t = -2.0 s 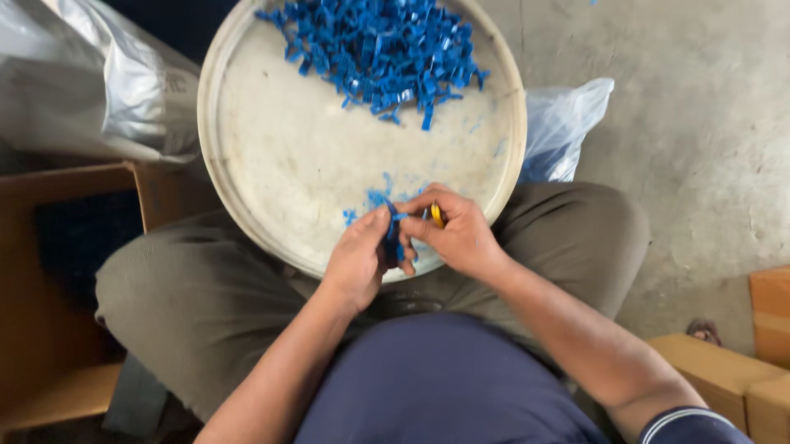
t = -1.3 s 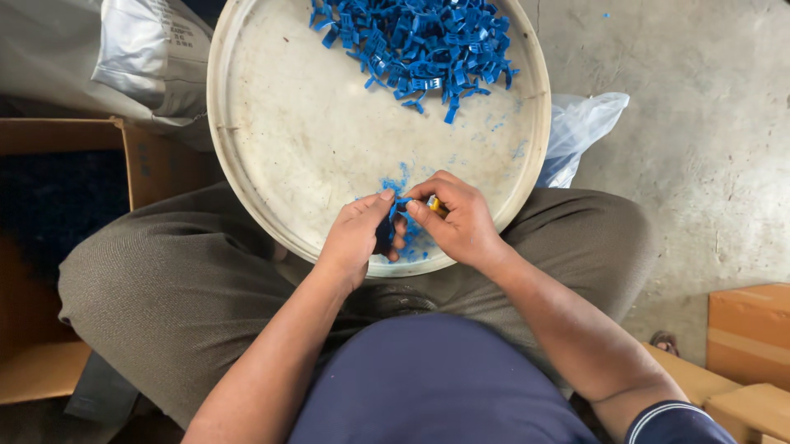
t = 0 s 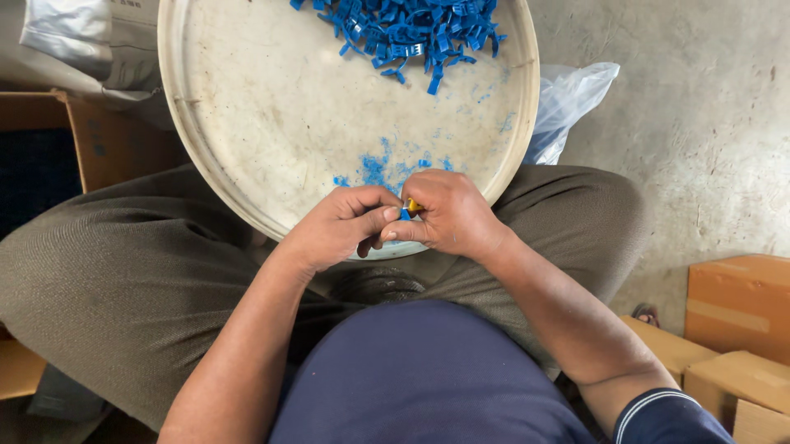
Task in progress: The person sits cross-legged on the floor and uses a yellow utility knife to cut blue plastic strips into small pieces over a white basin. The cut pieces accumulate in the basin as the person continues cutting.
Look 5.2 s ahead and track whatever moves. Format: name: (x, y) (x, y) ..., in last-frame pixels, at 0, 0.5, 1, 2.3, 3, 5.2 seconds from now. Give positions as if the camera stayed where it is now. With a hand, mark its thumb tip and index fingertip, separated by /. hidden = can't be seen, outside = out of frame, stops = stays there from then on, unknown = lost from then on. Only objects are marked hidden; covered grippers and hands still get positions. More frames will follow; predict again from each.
blue plastic clip: (404, 213) (407, 216) (406, 215) (381, 191) (394, 215) hidden
left hand: (395, 212)/(403, 222) (398, 214)/(403, 224) (399, 214)/(405, 223) (373, 189)/(383, 189) (385, 209)/(389, 217) unknown
right hand: (384, 239)/(423, 208) (385, 243)/(424, 212) (384, 245)/(423, 215) (388, 216)/(403, 195) (383, 247)/(422, 223) (595, 378)/(592, 351)

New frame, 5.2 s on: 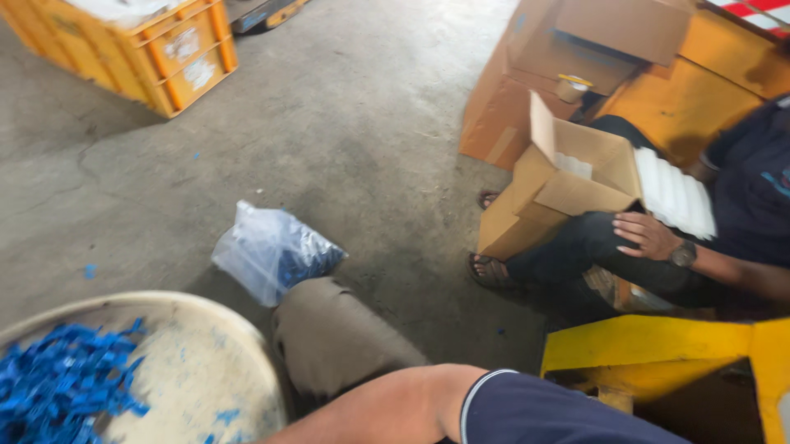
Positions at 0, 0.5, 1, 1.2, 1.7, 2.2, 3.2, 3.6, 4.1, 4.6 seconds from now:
right hand: (422, 340)/(403, 327) outside outside outside outside outside outside outside outside outside

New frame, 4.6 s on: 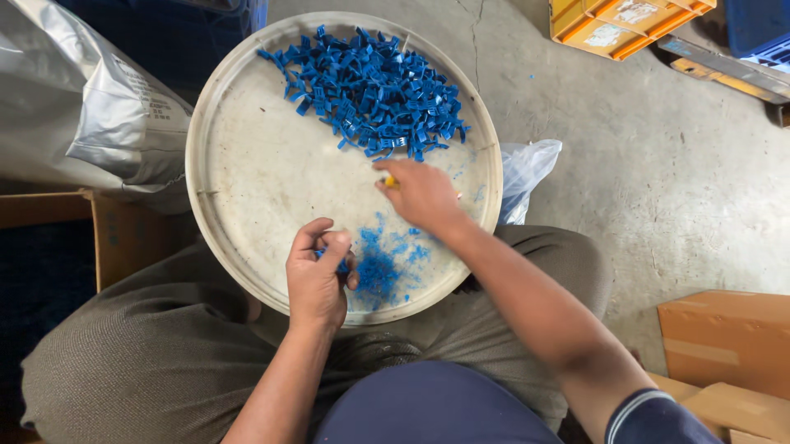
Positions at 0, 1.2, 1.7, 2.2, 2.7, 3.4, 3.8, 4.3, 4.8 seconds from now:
yellow utility knife: (393, 181) (391, 257) (387, 275) (391, 280) (394, 278) (395, 280) (396, 279) (400, 279) (403, 274)
blue plastic clip: (383, 157) (356, 275) (374, 286) (380, 289) (383, 287) (386, 289) (387, 287) (391, 281) (388, 271)
handful of blue plastic clips: (333, 259) hidden (350, 315) (354, 315) (356, 313) (355, 315) (357, 313) (359, 308) (362, 303)
left hand: (341, 233)/(335, 222) (362, 268)/(369, 268) (370, 282)/(376, 293) (375, 283)/(380, 297) (376, 283)/(379, 298) (379, 283)/(382, 299) (380, 282)/(384, 296) (381, 279)/(386, 293) (377, 268)/(385, 280)
right hand: (369, 193)/(368, 172) (377, 298)/(382, 257) (372, 306)/(396, 279) (373, 312)/(399, 285) (375, 310)/(398, 282) (376, 312)/(399, 281) (376, 312)/(403, 282) (376, 304)/(408, 280) (377, 285)/(407, 272)

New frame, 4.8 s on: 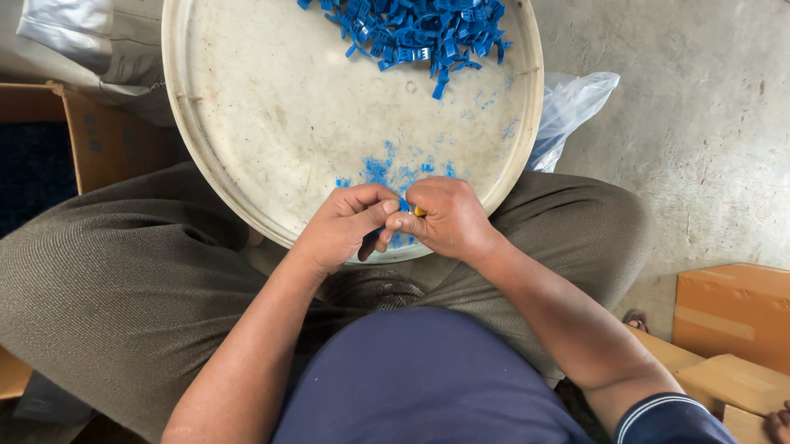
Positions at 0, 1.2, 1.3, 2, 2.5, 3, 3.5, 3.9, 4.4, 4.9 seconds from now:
yellow utility knife: (420, 211) (404, 212) (411, 207) (410, 211) (406, 204) (407, 210) (411, 217) (422, 191) (411, 188) (402, 201)
blue plastic clip: (404, 206) (386, 188) (385, 188) (393, 216) (394, 214) (396, 217) (397, 213) (386, 196) stops
handful of blue plastic clips: (372, 238) hidden hidden hidden hidden hidden hidden (367, 217) hidden hidden
left hand: (391, 201)/(399, 215) (382, 189)/(391, 190) (381, 191)/(390, 189) (385, 215)/(389, 221) (383, 212)/(389, 218) (385, 214)/(393, 224) (386, 211)/(395, 218) (372, 189)/(383, 185) (376, 193)/(381, 186) (380, 197)/(383, 191)
right hand: (389, 220)/(425, 209) (386, 218)/(398, 215) (386, 219)/(403, 207) (380, 234)/(417, 212) (378, 235)/(413, 210) (379, 239)/(415, 216) (380, 232)/(415, 217) (394, 199)/(400, 193) (383, 222)/(405, 182) (375, 224)/(408, 203)

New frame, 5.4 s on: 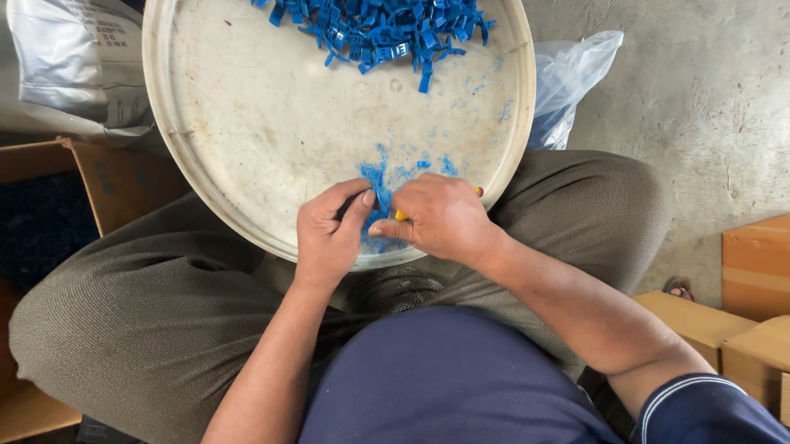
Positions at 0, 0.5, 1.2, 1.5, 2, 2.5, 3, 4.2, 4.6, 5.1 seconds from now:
yellow utility knife: (404, 215) (435, 185) (437, 188) (444, 186) (433, 187) (412, 187) (421, 175) (417, 185) (404, 208) (402, 210)
blue plastic clip: (380, 201) (379, 196) (381, 197) (382, 195) (379, 193) (380, 190) (392, 194) (384, 205) (381, 218) (380, 219)
handful of blue plastic clips: hidden hidden hidden hidden hidden (352, 217) hidden (362, 238) (356, 248) (355, 249)
left hand: (370, 196)/(372, 190) (371, 197)/(369, 190) (372, 200)/(371, 193) (370, 199)/(368, 192) (366, 194)/(368, 187) (383, 201)/(374, 198) (390, 210)/(393, 201) (370, 204)/(378, 208) (369, 213)/(375, 221) (368, 213)/(374, 222)
right hand: (375, 231)/(403, 207) (379, 224)/(394, 192) (381, 225)/(403, 201) (380, 221)/(408, 207) (383, 212)/(393, 193) (394, 190)/(396, 181) (399, 185)/(396, 186) (393, 222)/(396, 188) (379, 241)/(411, 210) (376, 243)/(408, 213)

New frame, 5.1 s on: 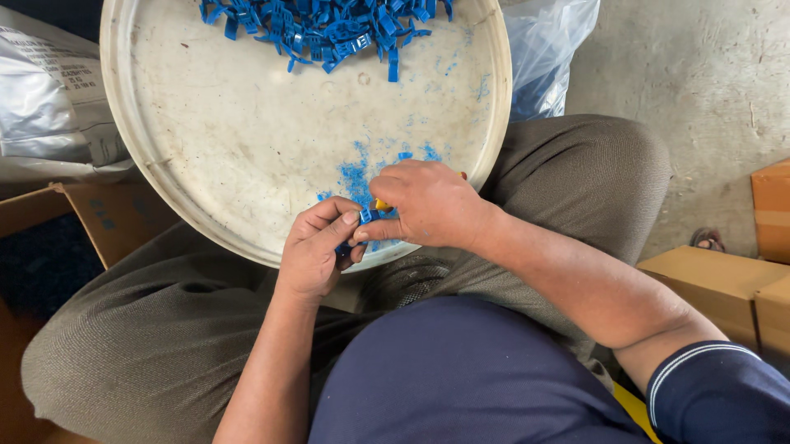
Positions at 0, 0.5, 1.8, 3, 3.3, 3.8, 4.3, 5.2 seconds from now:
yellow utility knife: (384, 203) (383, 205) (402, 184) (410, 186) (410, 178) (412, 182) (431, 73) (400, 186)
blue plastic clip: (365, 216) (367, 215) (374, 212) (375, 214) (373, 204) (369, 193) hidden hidden
blue plastic clip: (393, 67) (393, 67) (393, 67) (393, 67) (393, 67) (393, 67) (393, 67) (380, 193)
handful of blue plastic clips: (344, 249) (344, 249) (359, 234) (359, 238) (357, 225) (359, 216) (332, 194) (365, 232)
left hand: (352, 211)/(360, 220) (352, 210)/(359, 218) (359, 201)/(369, 201) (361, 201)/(372, 200) (353, 192)/(361, 178) (337, 180)/(367, 175) (346, 193)/(322, 159) (366, 194)/(378, 188)
right hand: (361, 241)/(391, 206) (360, 237)/(393, 208) (383, 215)/(381, 202) (392, 205)/(384, 205) (391, 210)/(386, 197) (387, 199)/(384, 185) (397, 106)/(396, 83) (387, 199)/(387, 183)

